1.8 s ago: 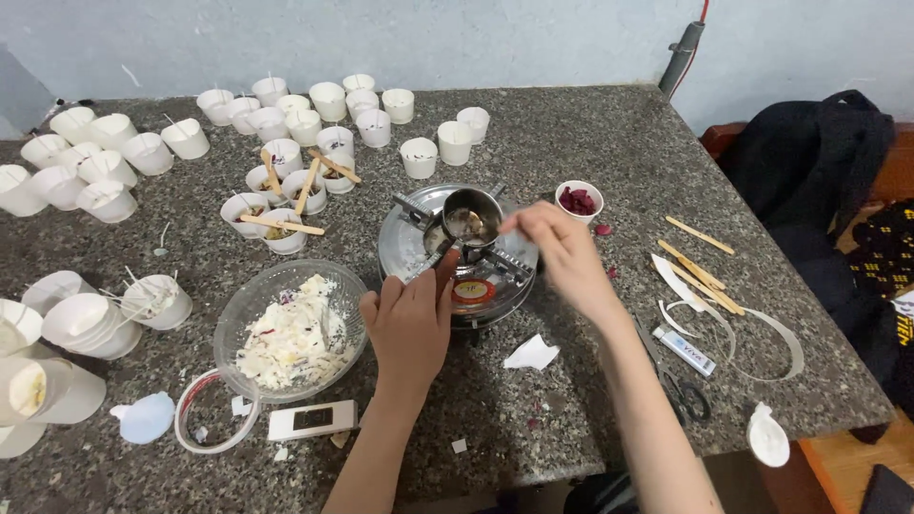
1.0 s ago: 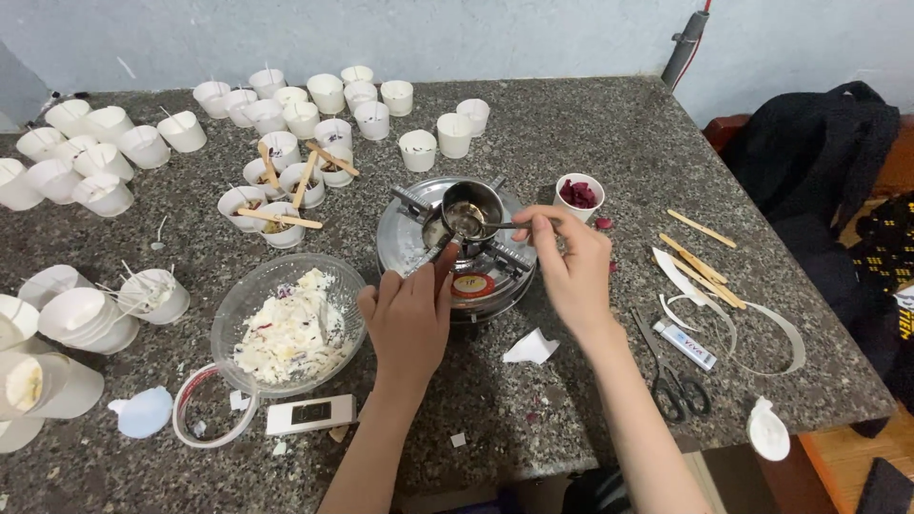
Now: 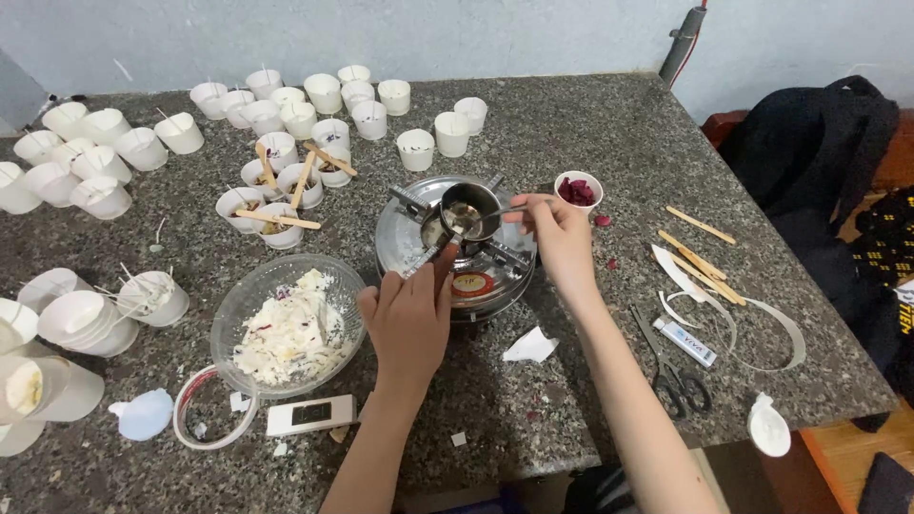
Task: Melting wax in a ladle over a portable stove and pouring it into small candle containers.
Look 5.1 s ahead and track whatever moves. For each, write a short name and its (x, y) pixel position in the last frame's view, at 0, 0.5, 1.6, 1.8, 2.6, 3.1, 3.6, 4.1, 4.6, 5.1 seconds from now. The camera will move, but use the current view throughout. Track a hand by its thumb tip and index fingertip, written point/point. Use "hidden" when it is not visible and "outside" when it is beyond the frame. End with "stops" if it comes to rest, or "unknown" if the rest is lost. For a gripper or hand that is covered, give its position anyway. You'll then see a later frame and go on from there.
metal stirring spoon: (493, 214) (502, 211) (481, 226) (483, 225) (502, 224) (473, 220) (509, 194) (489, 216) (484, 220) (487, 223)
right hand: (534, 202)/(510, 203) (539, 197)/(512, 203) (519, 220)/(500, 226) (517, 224)/(498, 227) (546, 204)/(523, 217) (491, 200)/(471, 209) (560, 168)/(537, 182) (530, 208)/(513, 221) (505, 218)/(496, 226) (526, 215)/(507, 223)

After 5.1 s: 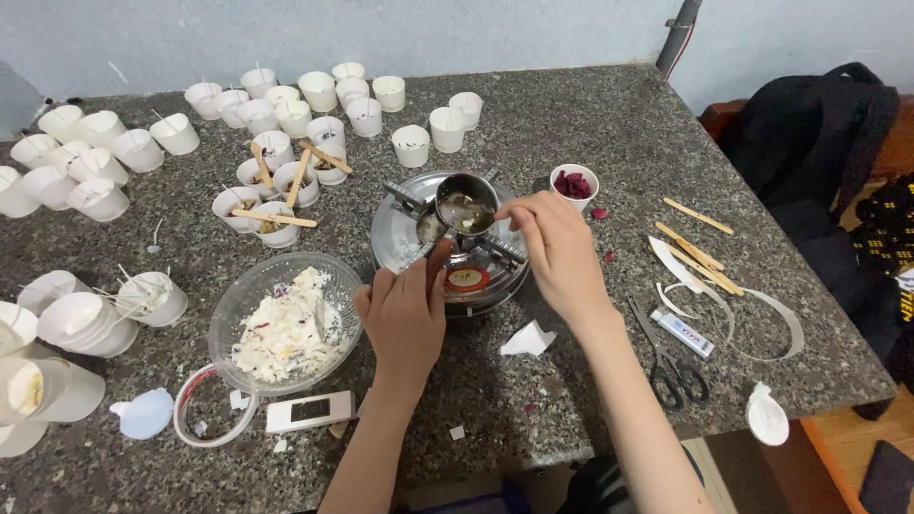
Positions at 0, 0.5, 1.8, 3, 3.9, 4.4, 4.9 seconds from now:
metal stirring spoon: (480, 217) (482, 224) (491, 215) (487, 209) (483, 208) (494, 199) (480, 197)
right hand: (518, 208)/(500, 216) (507, 216)/(496, 228) (525, 190)/(503, 206) (519, 185)/(496, 203) (520, 185)/(498, 199) (541, 170)/(518, 189) (516, 177)/(495, 186)

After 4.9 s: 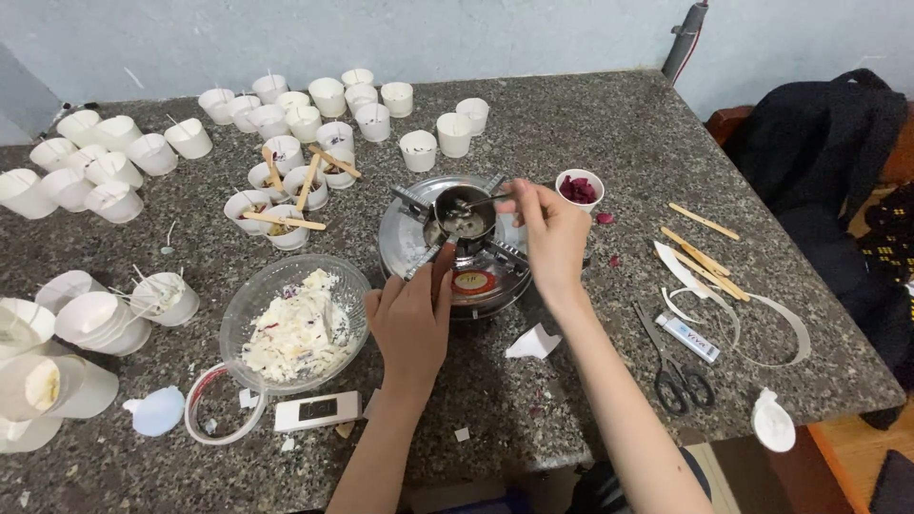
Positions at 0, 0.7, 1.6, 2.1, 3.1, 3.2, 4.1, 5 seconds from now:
metal stirring spoon: (486, 201) (479, 215) (486, 223) (479, 218) (504, 211) (491, 215) (493, 205) (476, 214)
right hand: (521, 182)/(500, 191) (510, 205)/(493, 215) (515, 205)/(499, 217) (498, 210)/(491, 218) (534, 180)/(516, 202) (524, 184)/(508, 201) (513, 189)/(508, 193) (500, 207)/(485, 213)

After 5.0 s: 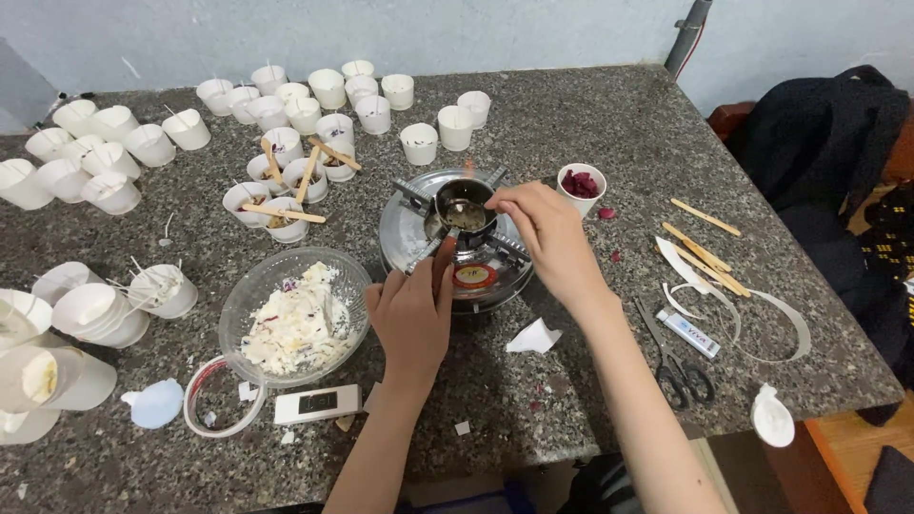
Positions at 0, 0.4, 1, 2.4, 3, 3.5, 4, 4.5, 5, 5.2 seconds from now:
metal stirring spoon: (478, 207) (484, 209) (479, 208) (500, 196) (499, 197) (504, 205) (505, 206) (498, 217) stops
small dark bottle with green label: hidden hidden hidden hidden hidden hidden hidden hidden (591, 266) (587, 244)
right hand: (504, 199)/(488, 206) (513, 199)/(497, 206) (504, 206)/(495, 211) (528, 185)/(511, 190) (525, 186)/(509, 192) (534, 177)/(518, 194) (533, 184)/(514, 194) (570, 204)/(556, 185) (566, 269)/(595, 258) (556, 261)/(581, 260)

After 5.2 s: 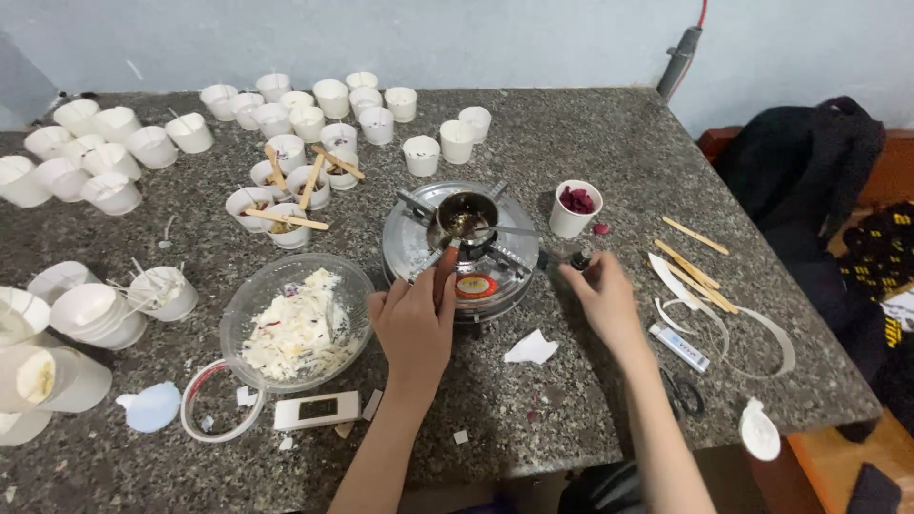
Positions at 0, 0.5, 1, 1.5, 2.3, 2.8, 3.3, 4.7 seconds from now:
metal stirring spoon: (501, 228) (501, 228) (501, 228) (501, 228) (501, 228) (495, 226) (506, 207) (507, 205)
small dark bottle with green label: (583, 258) (523, 169) (478, 212) (503, 193) (585, 262) hidden hidden hidden
right hand: (553, 274)/(576, 274) (513, 171)/(521, 158) (463, 217)/(471, 197) (496, 204)/(504, 190) (571, 273)/(596, 265) (514, 224)/(506, 212) (527, 193)/(526, 204) (533, 187)/(538, 209)

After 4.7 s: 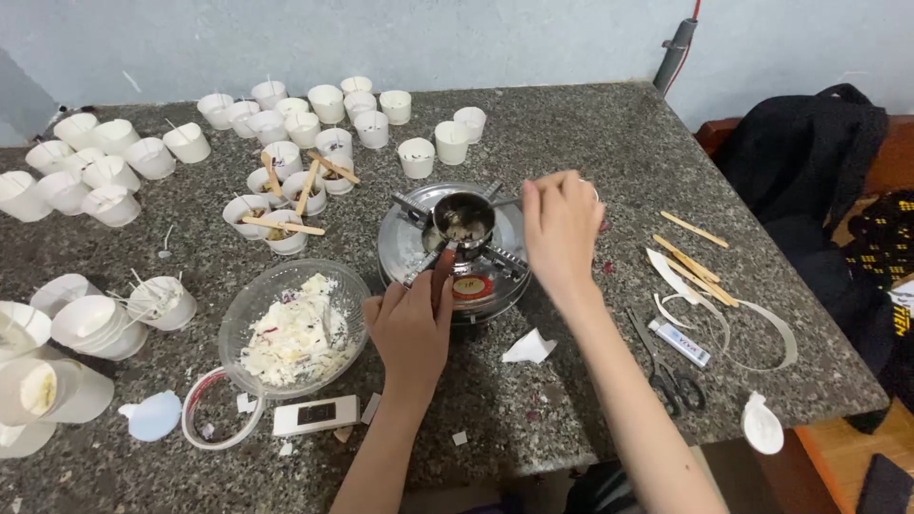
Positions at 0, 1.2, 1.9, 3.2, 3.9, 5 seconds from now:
small metal ladle with wooden handle: (461, 224) (566, 295) (572, 313) (574, 306) stops
metal stirring spoon: (501, 203) (610, 321) stops
translucent plastic cup with wax residue: (37, 390) (37, 390) (37, 390) (20, 409) outside (469, 412)
left hand: (449, 278)/(433, 282) (554, 365)/(532, 351) (570, 389)/(559, 350) (75, 390)/(34, 415) (32, 402)/(14, 396) (490, 434)/(487, 422)
right hand: (525, 184)/(532, 207) (576, 399)/(560, 349) (576, 387)/(570, 349) (589, 387)/(611, 358) (602, 391)/(616, 360) (464, 399)/(452, 397)

